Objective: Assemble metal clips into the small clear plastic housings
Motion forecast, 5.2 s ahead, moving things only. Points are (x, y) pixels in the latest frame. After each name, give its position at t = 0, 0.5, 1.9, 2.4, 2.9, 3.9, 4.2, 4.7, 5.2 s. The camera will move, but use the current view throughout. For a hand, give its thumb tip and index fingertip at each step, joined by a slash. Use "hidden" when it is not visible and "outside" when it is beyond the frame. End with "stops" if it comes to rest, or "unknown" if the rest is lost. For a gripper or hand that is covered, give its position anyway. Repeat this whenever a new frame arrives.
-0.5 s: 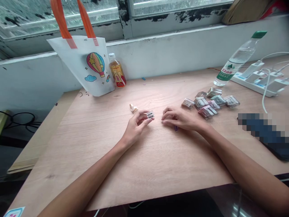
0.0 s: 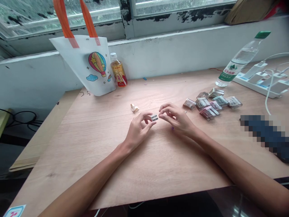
small metal sharpener insert: (154, 118) (154, 119) (155, 120) (155, 118) (156, 118) (156, 118) (157, 119) (160, 122) (160, 122)
purple and red screwdriver: (173, 127) (173, 127) (173, 127) (177, 108) (167, 103) (163, 106) (166, 104) (166, 109) (166, 106)
left hand: (156, 122)/(153, 115) (156, 124)/(153, 118) (156, 125)/(155, 118) (156, 120)/(156, 114) (155, 119)/(157, 117) (155, 119)/(157, 118) (156, 120)/(158, 119) (159, 124)/(160, 122) (159, 124)/(160, 122)
right hand: (160, 116)/(160, 118) (159, 119)/(156, 120) (163, 113)/(159, 107) (175, 112)/(175, 109) (172, 97)/(171, 99) (166, 109)/(164, 97) (172, 105)/(172, 93) (168, 110)/(170, 98) (168, 110)/(173, 93)

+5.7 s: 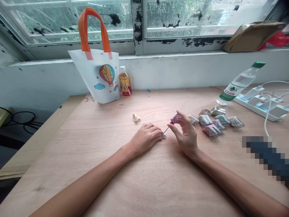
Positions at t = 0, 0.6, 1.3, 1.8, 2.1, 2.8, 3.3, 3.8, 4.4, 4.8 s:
small metal sharpener insert: (163, 137) (163, 137) (163, 136) (164, 137) (164, 137) (161, 132) (160, 130) (158, 131) (158, 131) (158, 128)
cream plastic end cap: (136, 118) (136, 118) (136, 118) (136, 118) (136, 118) (136, 118) (143, 121) (153, 131) (155, 130) (154, 127)
left hand: (163, 138)/(164, 136) (162, 139)/(164, 136) (163, 138)/(164, 136) (163, 138)/(165, 136) (163, 138)/(164, 136) (159, 133)/(160, 126) (145, 126)/(143, 118) (155, 139)/(158, 127) (158, 138)/(159, 127) (158, 133)/(160, 124)
right hand: (170, 126)/(177, 112) (171, 127)/(178, 112) (172, 125)/(177, 115) (176, 124)/(182, 109) (175, 125)/(182, 109) (171, 121)/(167, 118) (162, 134)/(158, 128) (160, 135)/(155, 129) (158, 135)/(154, 133) (159, 135)/(154, 124)

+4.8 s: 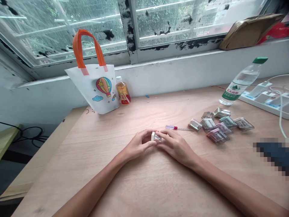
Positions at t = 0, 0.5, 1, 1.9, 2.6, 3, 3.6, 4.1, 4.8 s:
small metal sharpener insert: (158, 137) (152, 132) (150, 130) (149, 132) (150, 131) (149, 130) (149, 130) (147, 131) (147, 132)
cream plastic end cap: (154, 137) (150, 131) (148, 129) (148, 130) (147, 129) (148, 128) (147, 127) (144, 127) (144, 129)
clear brownish plastic housing: (208, 115) (208, 115) (208, 115) (208, 104) (161, 131) (168, 125) (170, 129) stops
left hand: (157, 143)/(160, 132) (159, 130)/(162, 135) (156, 132)/(158, 133) (150, 126)/(154, 131) (149, 128)/(153, 124) (151, 130)/(153, 126) (147, 129)/(154, 125) (146, 135)/(154, 127) (147, 129)/(154, 126)
right hand: (159, 144)/(153, 133) (159, 137)/(150, 132) (181, 121)/(174, 114) (205, 111)/(205, 102) (164, 136)/(162, 123) (174, 124)/(168, 122) (175, 122)/(171, 133) (174, 123)/(171, 136) (172, 124)/(171, 136)

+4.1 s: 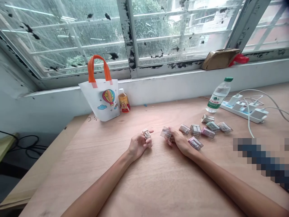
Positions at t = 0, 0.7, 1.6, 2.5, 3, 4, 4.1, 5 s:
small metal sharpener insert: (147, 134) (148, 135) (150, 136) (150, 136) (150, 135) (154, 136) (156, 136) hidden
cream plastic end cap: (145, 131) (145, 132) (148, 133) (149, 133) (148, 133) (151, 132) (153, 133) (181, 115)
clear brownish plastic housing: (166, 133) (165, 134) (163, 134) (163, 134) (163, 134) (160, 140) (159, 139) (184, 116)
left hand: (147, 138)/(153, 131) (148, 132)/(153, 131) (150, 136)/(155, 133) (152, 134)/(155, 133) (150, 137)/(156, 132) (153, 136)/(155, 127) (155, 137)/(156, 128) (149, 133)/(148, 122)
right hand: (170, 127)/(168, 138) (168, 128)/(168, 139) (164, 134)/(162, 132) (164, 134)/(161, 132) (164, 134)/(162, 132) (162, 133)/(161, 145) (161, 134)/(160, 143) (181, 121)/(181, 115)

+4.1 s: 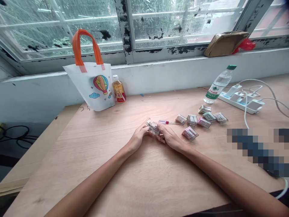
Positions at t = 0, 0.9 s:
cream plastic end cap: (148, 122) (177, 104)
clear brownish plastic housing: (154, 128) (181, 106)
left hand: (150, 127)/(152, 118) (144, 123)/(143, 112)
right hand: (156, 123)/(155, 133) (177, 110)/(177, 104)

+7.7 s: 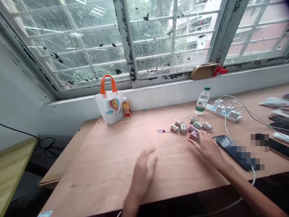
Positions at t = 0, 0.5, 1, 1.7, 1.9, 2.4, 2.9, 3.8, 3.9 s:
pink sharpener in clear housing: (195, 137) (152, 137) (151, 130) (153, 130) (152, 132) stops
left hand: (155, 160)/(156, 152) (140, 123)/(140, 125) (150, 130)/(150, 127) (150, 131)/(152, 128) (150, 133)/(153, 131) (150, 130)/(153, 129) (150, 129)/(154, 134) stops
right hand: (192, 141)/(194, 134) (154, 140)/(151, 134) (152, 133)/(152, 124) (153, 132)/(152, 127) (152, 135)/(151, 129) (152, 136)/(150, 128) (151, 136)/(150, 130) (154, 133)/(150, 132) (154, 133)/(151, 132)

